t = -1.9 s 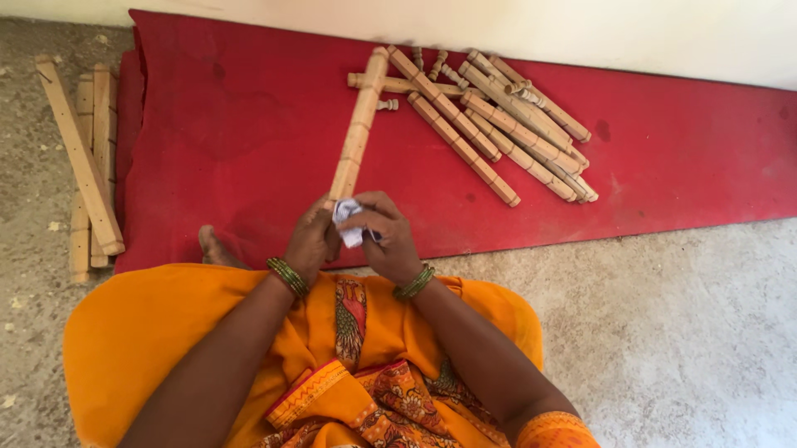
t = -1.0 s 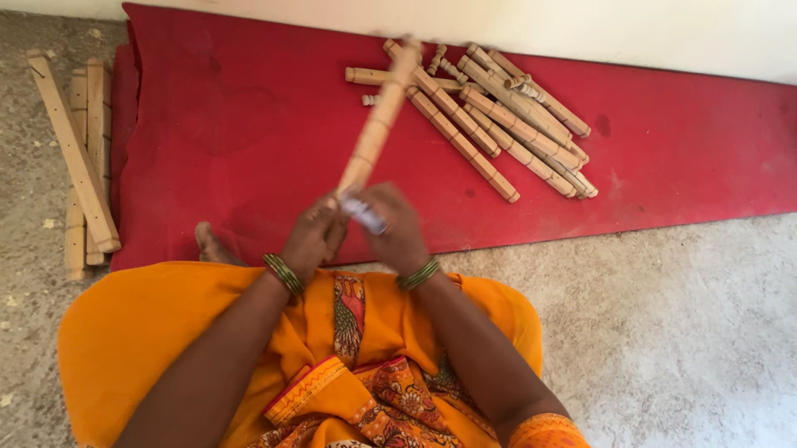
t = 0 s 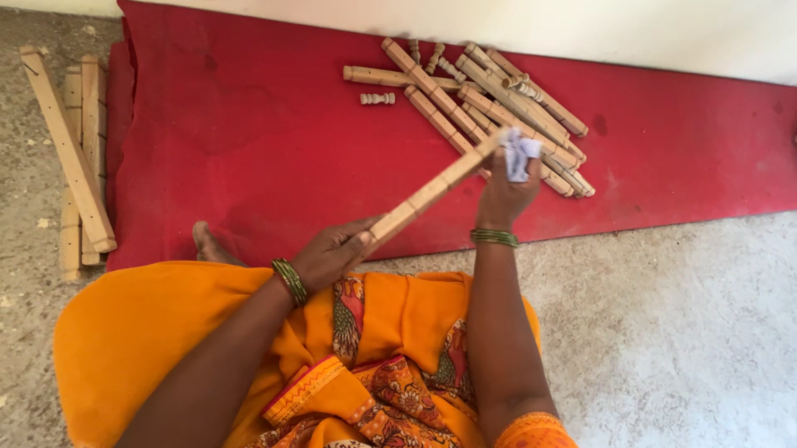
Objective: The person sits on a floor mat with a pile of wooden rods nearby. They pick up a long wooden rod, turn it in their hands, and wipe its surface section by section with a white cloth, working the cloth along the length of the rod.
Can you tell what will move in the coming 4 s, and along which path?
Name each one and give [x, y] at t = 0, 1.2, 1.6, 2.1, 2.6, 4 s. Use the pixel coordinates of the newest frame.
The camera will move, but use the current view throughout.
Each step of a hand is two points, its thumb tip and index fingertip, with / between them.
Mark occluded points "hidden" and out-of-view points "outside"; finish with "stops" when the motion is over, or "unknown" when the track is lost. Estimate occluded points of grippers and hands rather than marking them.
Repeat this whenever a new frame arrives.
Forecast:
long grooved wooden rod: [426, 197] [351, 127] [416, 178] [339, 138] [399, 166] [402, 160]
white cloth: [518, 153] [333, 255] [480, 154] [336, 256] [410, 181] [420, 174]
left hand: [366, 233]/[381, 220] [318, 192]/[332, 177] [367, 242]/[371, 208] [320, 194]/[336, 203] [353, 217]/[370, 223] [352, 215]/[370, 218]
right hand: [492, 147]/[499, 140] [325, 267]/[326, 250] [455, 156]/[462, 145] [342, 257]/[338, 245] [395, 183]/[404, 174] [403, 178]/[410, 165]

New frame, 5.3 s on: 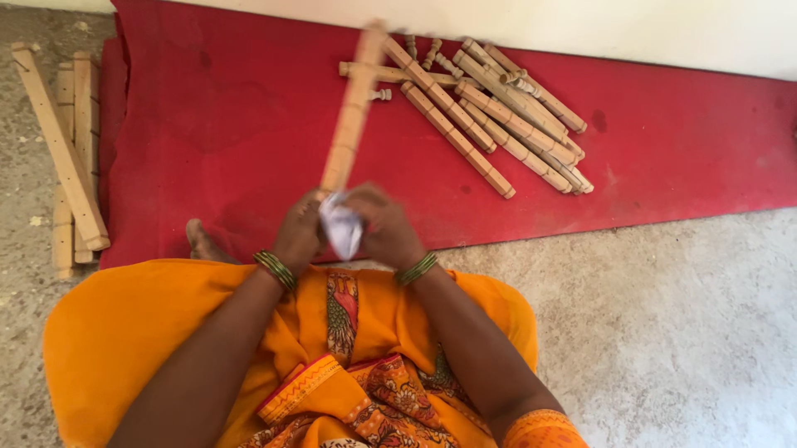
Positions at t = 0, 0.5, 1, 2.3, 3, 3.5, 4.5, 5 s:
long grooved wooden rod: [347, 134] [371, 140] [396, 154] [345, 132] [342, 129] [352, 127] [411, 204] [320, 119]
white cloth: [341, 227] [368, 191] [408, 173] [336, 206] [353, 220] [340, 239] [464, 159] [348, 227]
left hand: [319, 194]/[338, 205] [334, 202]/[351, 212] [346, 211]/[363, 218] [339, 214]/[345, 200] [322, 196]/[339, 207] [320, 196]/[340, 212] [372, 254]/[374, 240] [312, 191]/[323, 191]
right hand: [340, 230]/[338, 210] [373, 199]/[371, 187] [397, 177]/[400, 169] [348, 233]/[332, 198] [356, 219]/[350, 215] [335, 236]/[332, 225] [456, 153]/[459, 148] [345, 230]/[343, 216]

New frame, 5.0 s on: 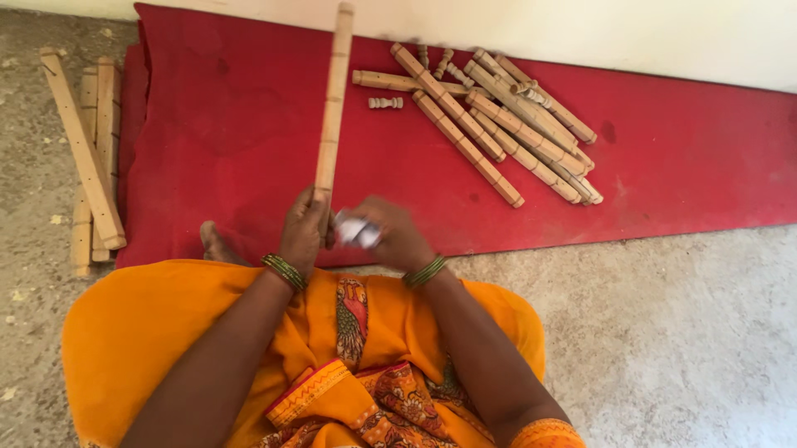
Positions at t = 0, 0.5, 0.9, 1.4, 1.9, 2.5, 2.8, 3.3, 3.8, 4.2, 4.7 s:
long grooved wooden rod: [331, 124] [413, 174] [343, 141] [439, 201] [363, 134] [382, 157] [403, 160] [461, 212] [363, 137] [394, 157] [411, 184]
white cloth: [356, 231] [439, 176] [340, 249] [493, 161] [353, 239] [359, 235] [404, 193] [443, 169] [353, 241] [390, 205] [459, 166]
left hand: [322, 195]/[332, 195] [360, 223]/[374, 233] [322, 195]/[337, 215] [372, 234]/[378, 254] [338, 197]/[353, 192] [341, 205]/[360, 208] [364, 231]/[368, 217] [377, 257]/[387, 237] [332, 196]/[349, 188] [348, 209]/[367, 201] [368, 233]/[379, 213]
right hand: [353, 235]/[352, 220] [420, 172]/[431, 165] [341, 248]/[335, 234] [484, 158]/[492, 150] [355, 234]/[350, 224] [358, 230]/[353, 215] [393, 187]/[398, 174] [441, 162]/[445, 153] [348, 241]/[347, 223] [375, 210]/[381, 189] [451, 163]/[453, 154]

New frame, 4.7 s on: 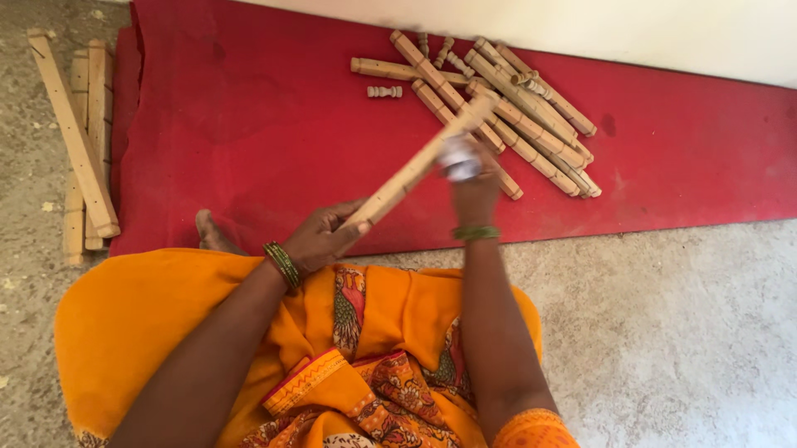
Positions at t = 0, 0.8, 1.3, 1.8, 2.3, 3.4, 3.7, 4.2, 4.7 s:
long grooved wooden rod: [410, 175] [362, 124] [376, 138] [373, 133] [424, 188] [365, 116] [396, 136] [393, 131] [471, 223]
white cloth: [458, 158] [366, 212] [355, 239] [351, 232] [507, 151] [378, 214] [377, 211] [376, 206] [552, 159]
left hand: [365, 225]/[376, 204] [333, 188]/[344, 177] [334, 191]/[353, 207] [330, 191]/[342, 218] [361, 223]/[367, 247] [332, 188]/[346, 196] [338, 198]/[353, 215] [339, 196]/[356, 215] [380, 241]/[392, 259]
right hand: [450, 155]/[453, 145] [351, 218]/[352, 200] [352, 246]/[350, 220] [347, 243]/[347, 217] [492, 147]/[506, 140] [369, 223]/[366, 201] [361, 217]/[364, 198] [375, 211]/[376, 196] [559, 150]/[561, 150]

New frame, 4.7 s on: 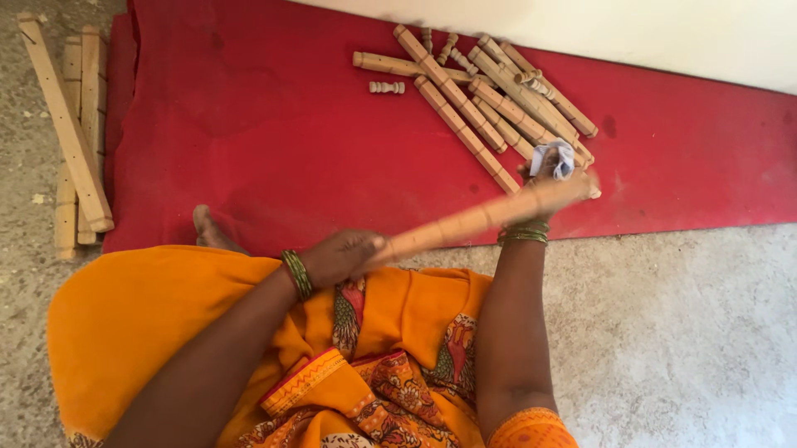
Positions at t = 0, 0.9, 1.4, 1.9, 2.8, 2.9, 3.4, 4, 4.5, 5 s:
long grooved wooden rod: [471, 223] [369, 117] [355, 102] [430, 186] [359, 120] [354, 113] [442, 195] [374, 118] [349, 100] [395, 118]
white cloth: [553, 159] [339, 242] [391, 191] [525, 154] [339, 248] [341, 235] [548, 153] [351, 223] [403, 190] [368, 211]
left hand: [379, 239]/[390, 257] [325, 177]/[334, 197] [333, 179]/[341, 171] [369, 225]/[379, 220] [322, 181]/[342, 199] [320, 181]/[341, 196] [370, 227]/[378, 241] [328, 182]/[349, 196] [336, 181]/[346, 169] [339, 188]/[358, 192]
right hand: [560, 150]/[562, 151] [345, 244]/[334, 223] [387, 184]/[394, 172] [516, 144]/[524, 137] [336, 252]/[333, 229] [341, 240]/[338, 218] [533, 139]/[541, 138] [354, 223]/[354, 201] [392, 192]/[400, 176] [364, 215]/[363, 199]

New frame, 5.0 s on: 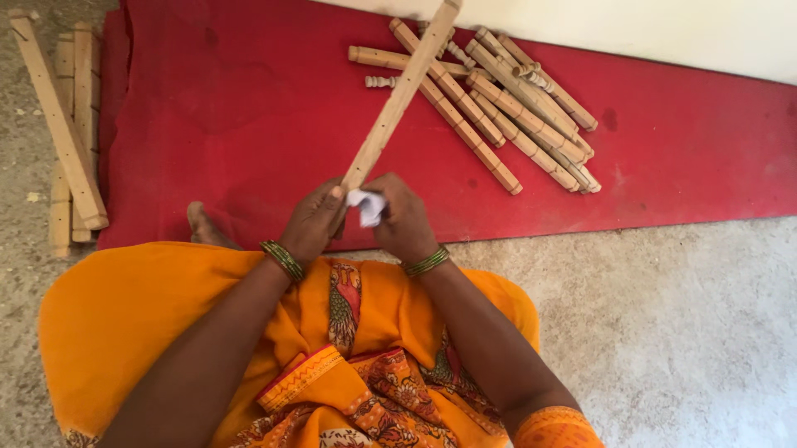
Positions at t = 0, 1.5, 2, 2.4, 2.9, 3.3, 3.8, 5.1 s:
long grooved wooden rod: [392, 112] [402, 147] [416, 170] [408, 165] [409, 152] [382, 121] [417, 160] [368, 112]
white cloth: [366, 207] [535, 141] [484, 142] [443, 137] [410, 168] [347, 198] [452, 145] [335, 219]
left hand: [337, 183]/[356, 188] [352, 198]/[363, 186] [362, 208]/[378, 200] [358, 205]/[372, 198] [352, 203]/[367, 195] [330, 185]/[350, 180] [355, 207]/[370, 194] [320, 177]/[342, 172]
right hand: [362, 210]/[360, 194] [537, 136]/[543, 133] [480, 137]/[494, 132] [434, 157]/[442, 132] [413, 170]/[405, 158] [356, 208]/[341, 198] [450, 147]/[448, 132] [341, 226]/[333, 216]

